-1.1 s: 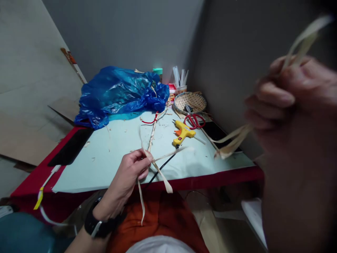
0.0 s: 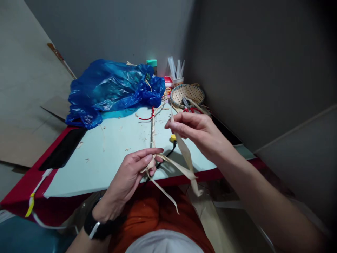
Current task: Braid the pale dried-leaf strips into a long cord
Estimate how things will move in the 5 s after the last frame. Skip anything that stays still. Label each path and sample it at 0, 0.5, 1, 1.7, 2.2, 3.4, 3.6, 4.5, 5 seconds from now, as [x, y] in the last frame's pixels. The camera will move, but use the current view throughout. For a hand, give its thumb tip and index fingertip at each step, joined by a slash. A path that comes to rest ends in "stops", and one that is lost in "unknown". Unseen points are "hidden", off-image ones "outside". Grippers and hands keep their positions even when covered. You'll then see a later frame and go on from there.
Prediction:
left hand: [156, 155]/[162, 151] [163, 158]/[160, 144] [162, 162]/[161, 146] [160, 157]/[161, 140] [163, 161]/[159, 141] [162, 155]/[159, 143] [163, 156]/[162, 154] [163, 154]/[161, 153] [158, 153]/[155, 153]
right hand: [169, 126]/[168, 132] [180, 143]/[181, 147] [228, 111]/[225, 123] [160, 167]/[163, 174] [163, 163]/[166, 169] [164, 160]/[167, 164] [166, 159]/[166, 163] [169, 157]/[168, 163] [165, 156]/[167, 163]

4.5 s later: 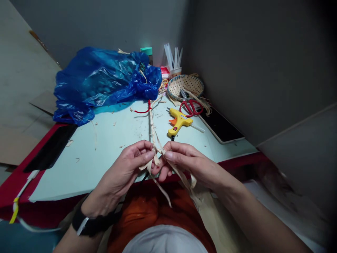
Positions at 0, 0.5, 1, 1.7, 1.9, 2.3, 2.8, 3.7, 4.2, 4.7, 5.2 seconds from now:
braided dried-leaf cord: [152, 126] [149, 127] [150, 127] [152, 128] [152, 127] [150, 128] [152, 131] [144, 128] stops
left hand: [159, 151]/[158, 150] [153, 150]/[151, 150] [155, 150]/[155, 150] [159, 152]/[157, 149] [158, 152]/[157, 149] [157, 151]/[154, 150] [159, 151]/[156, 154] [153, 156]/[150, 150] [145, 161]/[141, 153] [142, 166]/[145, 168] [142, 174]/[147, 171]
right hand: [165, 154]/[165, 161] [161, 153]/[163, 161] [161, 157]/[164, 164] [160, 160]/[163, 166] [161, 161]/[163, 167] [162, 160]/[162, 169] [164, 169]/[160, 173] [150, 155]/[143, 163] [149, 159]/[146, 168] [149, 162]/[150, 176] [149, 158]/[147, 171]

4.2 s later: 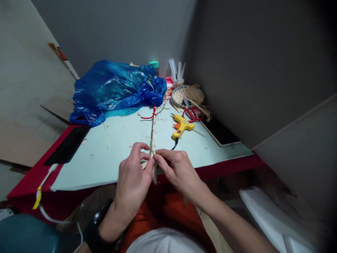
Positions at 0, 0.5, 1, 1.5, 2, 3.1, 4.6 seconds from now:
left hand: [154, 158]/[151, 150] [152, 162]/[154, 164] [152, 166]/[157, 165] [163, 155]/[164, 156] [162, 155]/[162, 164] [158, 158]/[156, 153] [166, 159]/[162, 151]
right hand: [157, 156]/[154, 164] [157, 158]/[158, 171] [158, 155]/[156, 166] [160, 158]/[153, 161] [168, 162]/[167, 166] [157, 157]/[158, 169] [163, 162]/[159, 170]

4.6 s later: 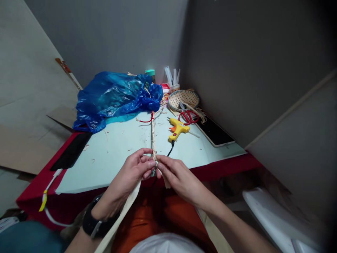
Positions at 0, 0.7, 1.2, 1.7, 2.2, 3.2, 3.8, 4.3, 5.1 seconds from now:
left hand: [160, 160]/[157, 153] [160, 163]/[156, 166] [155, 162]/[153, 162] [154, 166]/[152, 160] [155, 173]/[159, 176] [158, 164]/[160, 165] [159, 166]/[160, 170] [160, 166]/[162, 162] [156, 166]/[150, 158]
right hand: [158, 163]/[154, 171] [159, 177]/[156, 181] [160, 158]/[156, 165] [154, 162]/[153, 173] [154, 165]/[154, 178] [158, 168]/[153, 172] [163, 173]/[163, 179] [162, 179]/[157, 180] [153, 164]/[151, 171]

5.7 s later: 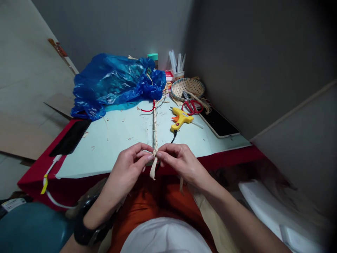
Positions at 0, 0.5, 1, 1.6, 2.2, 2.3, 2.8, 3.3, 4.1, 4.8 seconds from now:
braided dried-leaf cord: [155, 127] [153, 127] [154, 127] [155, 126] [155, 125] [156, 125] [154, 127] [154, 127] [151, 118] [155, 130]
left hand: [156, 153]/[155, 152] [153, 161]/[157, 160] [151, 153]/[153, 153] [156, 152]/[158, 151] [156, 152]/[154, 148] [159, 154]/[155, 149] [155, 158]/[154, 161] [157, 155]/[155, 159] [143, 134]/[139, 142] [146, 99]/[145, 101]
right hand: [157, 152]/[156, 161] [155, 152]/[150, 158] [155, 154]/[151, 158] [159, 154]/[155, 159] [157, 153]/[155, 160] [156, 154]/[152, 157] [157, 162]/[153, 161] [156, 164]/[153, 161] [170, 103]/[167, 108] [162, 104]/[160, 107]

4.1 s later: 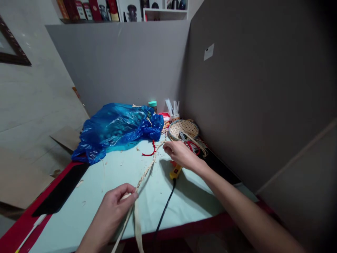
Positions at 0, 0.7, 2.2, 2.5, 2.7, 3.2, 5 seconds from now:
braided dried-leaf cord: [150, 167] [154, 174] [155, 146] [155, 144] [157, 142] [157, 137] [160, 124]
left hand: [140, 190]/[136, 199] [145, 151]/[144, 149] unknown
right hand: [168, 150]/[165, 153] [160, 146]/[159, 148] [160, 132]/[161, 131] [161, 131]/[161, 129] [162, 130]/[162, 128] [161, 124]/[159, 124] unknown

